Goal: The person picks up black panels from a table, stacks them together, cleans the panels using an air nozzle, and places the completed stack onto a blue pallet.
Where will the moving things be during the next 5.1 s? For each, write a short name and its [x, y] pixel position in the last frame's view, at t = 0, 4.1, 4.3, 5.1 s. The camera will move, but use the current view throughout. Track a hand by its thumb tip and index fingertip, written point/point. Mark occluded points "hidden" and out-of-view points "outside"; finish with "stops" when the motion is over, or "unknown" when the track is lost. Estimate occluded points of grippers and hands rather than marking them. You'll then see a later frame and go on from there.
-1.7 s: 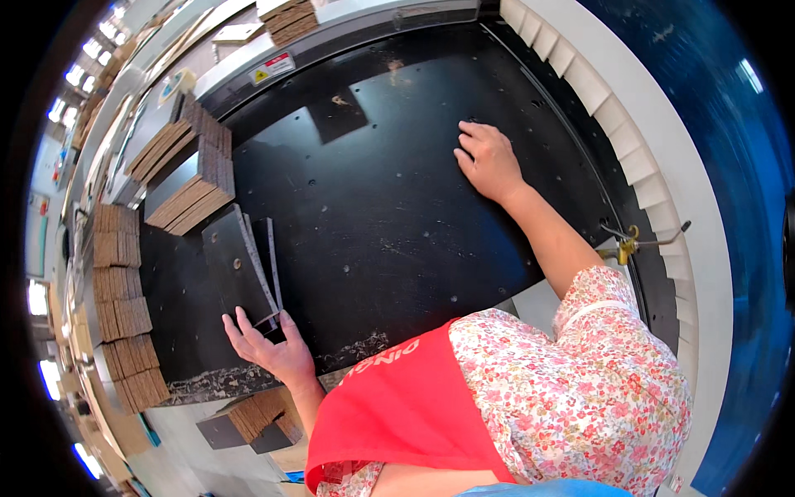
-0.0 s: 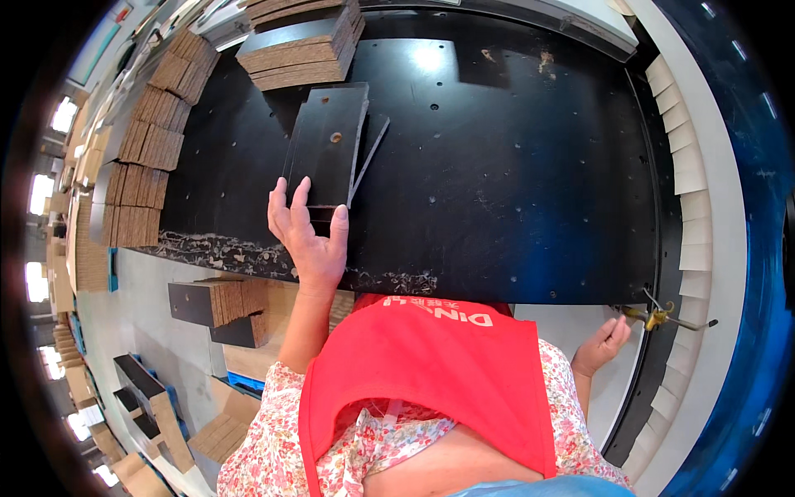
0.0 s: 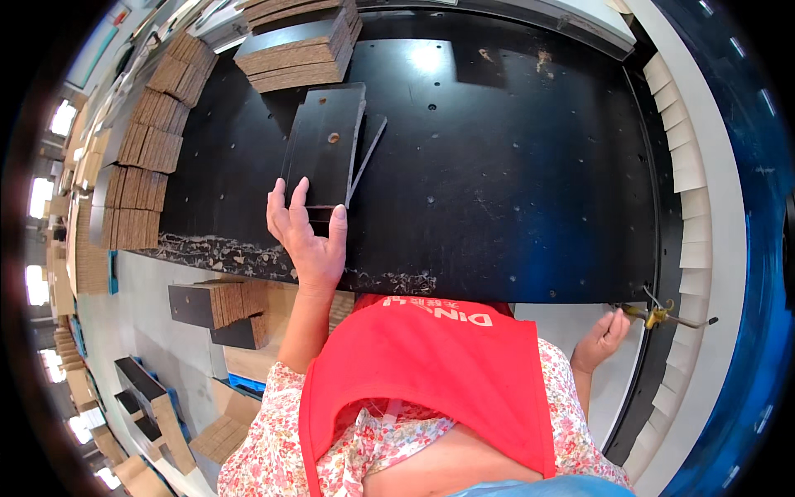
right hand: [608, 315]/[614, 309] [544, 226]/[549, 218] unknown

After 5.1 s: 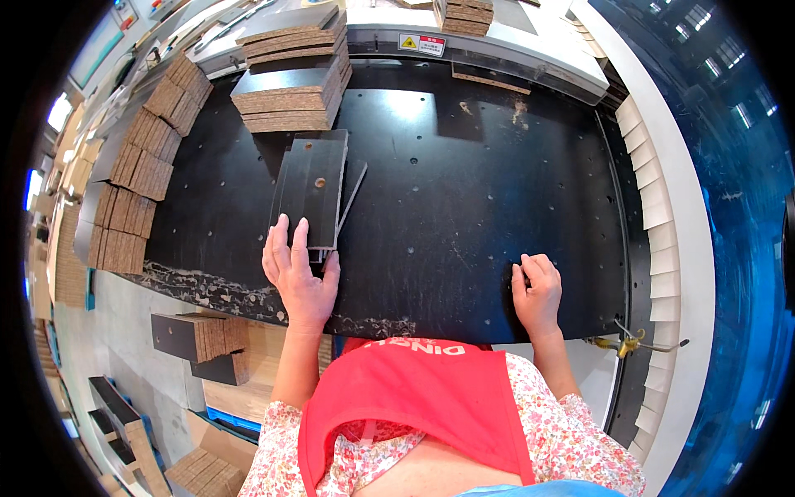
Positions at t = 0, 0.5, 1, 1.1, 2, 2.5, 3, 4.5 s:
black panel: [491, 76] [491, 76] [481, 77] [481, 76] [483, 156] [317, 203] [311, 199] [321, 190]
black panel: [281, 78] [281, 78] [281, 78] [281, 78] [281, 78] [281, 78] [289, 74] [539, 216]
left hand: [326, 257]/[302, 220] [325, 260]/[301, 223] [323, 267]/[301, 231] [324, 267]/[301, 231] [345, 260]/[302, 220] [349, 259]/[305, 229] [340, 255]/[314, 231] [318, 250]/[296, 225]
right hand: [516, 267]/[521, 261] [513, 160]/[518, 147] [491, 92]/[490, 85] [492, 90]/[490, 85] [488, 177]/[486, 140] [361, 212]/[324, 189] [333, 91]/[334, 60] [570, 257]/[568, 243]

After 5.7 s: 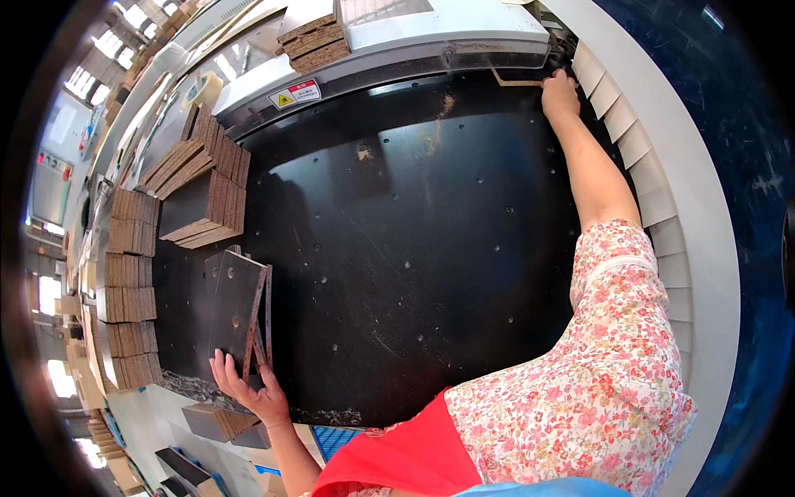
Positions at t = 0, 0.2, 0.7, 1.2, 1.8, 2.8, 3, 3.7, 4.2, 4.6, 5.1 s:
stack of black panels: [236, 311] [236, 311] [236, 311] [236, 311] [246, 312] [275, 292] [273, 303] [271, 277] [260, 294] [278, 296] [271, 310]
black panel: [237, 313] [237, 313] [237, 313] [237, 313] [241, 311] [281, 310] [280, 322] [258, 278] [268, 317] hidden hidden
black panel: [522, 72] [527, 75] [526, 77] [540, 80] [495, 131] stops
left hand: [258, 365]/[228, 356] [257, 363]/[227, 353] [256, 366]/[227, 356] [271, 361]/[227, 350] [239, 363]/[249, 351] [264, 316]/[247, 313] [259, 330]/[253, 328] [232, 290]/[232, 293] [262, 321]/[213, 303] [292, 330]/[225, 301] [295, 336]/[228, 303]
right hand: [551, 79]/[555, 76] [522, 84]/[551, 82] [496, 80]/[536, 82] [502, 76]/[528, 79] [237, 255]/[254, 228] [310, 267]/[311, 231] [315, 270]/[316, 227] [270, 232]/[298, 209] [317, 264]/[296, 208] [339, 288]/[315, 201] [319, 312]/[280, 234]

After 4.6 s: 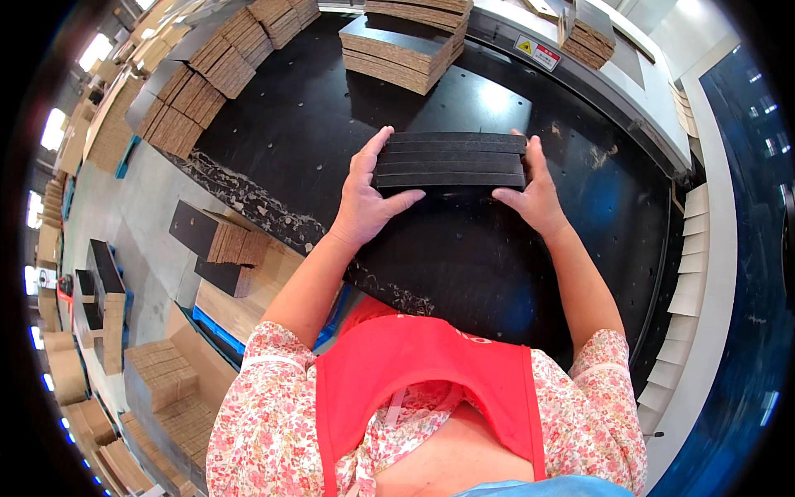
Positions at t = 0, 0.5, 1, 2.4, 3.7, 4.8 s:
stack of black panels: [450, 162] [442, 165] [552, 162] [677, 222] [537, 144] [479, 99]
yellow air nozzle gun: hidden hidden [650, 436] [650, 436] [650, 436] [620, 403]
left hand: [414, 197]/[379, 126] [424, 203]/[372, 131] [410, 185]/[395, 136] [398, 180]/[401, 154] [518, 164]/[545, 101] [475, 115]/[478, 61]
right hand: [486, 197]/[527, 129] [471, 200]/[500, 124] [553, 199]/[571, 154] [662, 220]/[694, 236] [535, 163]/[539, 125] [610, 388]/[615, 380]

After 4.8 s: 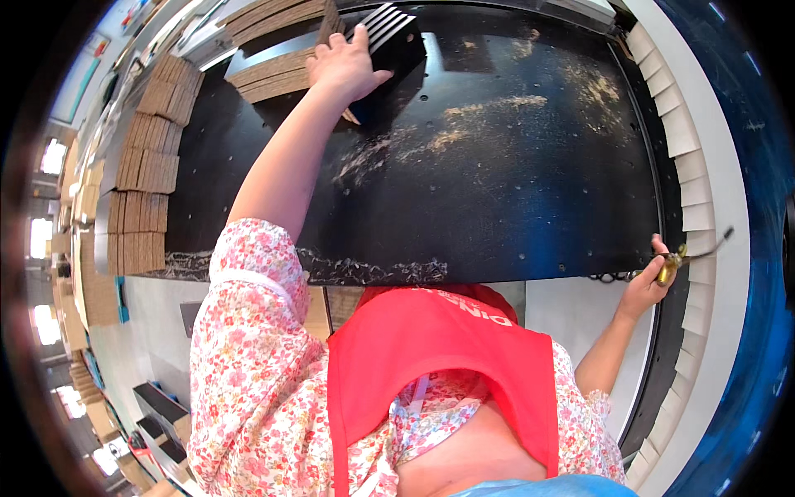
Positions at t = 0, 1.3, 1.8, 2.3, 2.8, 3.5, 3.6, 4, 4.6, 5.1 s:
stack of black panels: [379, 56] [447, 60] [532, 73] [533, 67] [533, 70] [534, 68] [538, 64] [541, 82] [511, 46] [513, 50]
yellow air nozzle gun: [671, 265] [641, 259] [636, 157] [624, 140] [568, 174] [638, 203] [631, 201] [662, 186] [675, 266] [666, 281]
left hand: [386, 73]/[359, 25] [443, 76]/[437, 26] [518, 98]/[543, 45] [518, 94]/[543, 44] [522, 85]/[543, 44] [525, 83]/[533, 32] [534, 85]/[540, 33] [535, 95]/[542, 40] [522, 90]/[498, 38] [523, 98]/[506, 59]
right hand: [654, 255]/[654, 245] [629, 265]/[634, 270] [624, 169]/[631, 180] [613, 154]/[620, 168] [565, 195]/[582, 197] [625, 216]/[631, 225] [621, 211]/[623, 223] [645, 192]/[641, 208] [660, 253]/[655, 248] [647, 297]/[669, 306]

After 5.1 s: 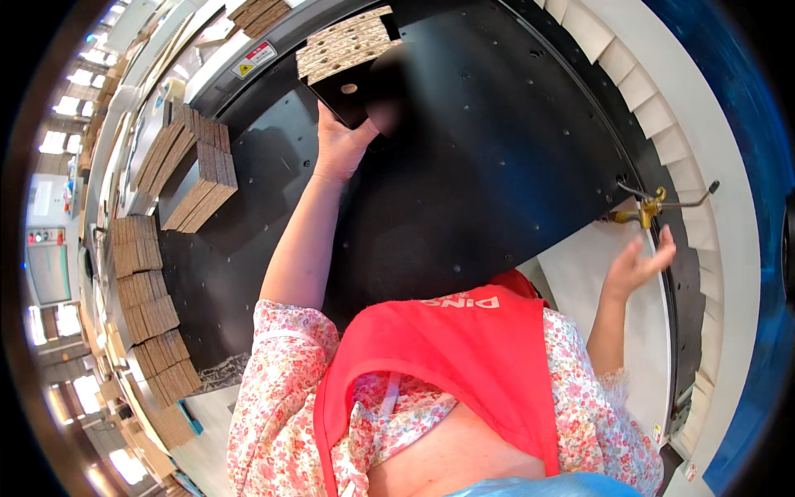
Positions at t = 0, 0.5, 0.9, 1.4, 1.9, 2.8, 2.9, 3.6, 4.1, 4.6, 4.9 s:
stack of black panels: [352, 68] [408, 84] [446, 74] [443, 45] [395, 52] [267, 235] [250, 307] [323, 463] [299, 420] [291, 404] [293, 404]
left hand: [385, 110]/[356, 78] [429, 140]/[404, 98] [445, 137]/[392, 58] [439, 74]/[499, 60] [406, 76]/[450, 55] [279, 253]/[223, 229] [254, 313]/[218, 304] [320, 470]/[323, 466] [294, 432]/[302, 422] [283, 416]/[294, 407] [284, 416]/[297, 408]
right hand: [636, 232]/[667, 228] [419, 124]/[445, 58] [460, 116]/[468, 64] [535, 159]/[541, 144] [532, 159]/[536, 146] [533, 169]/[530, 160] [519, 177]/[516, 169] [340, 300]/[327, 294] [331, 290]/[319, 284] stops

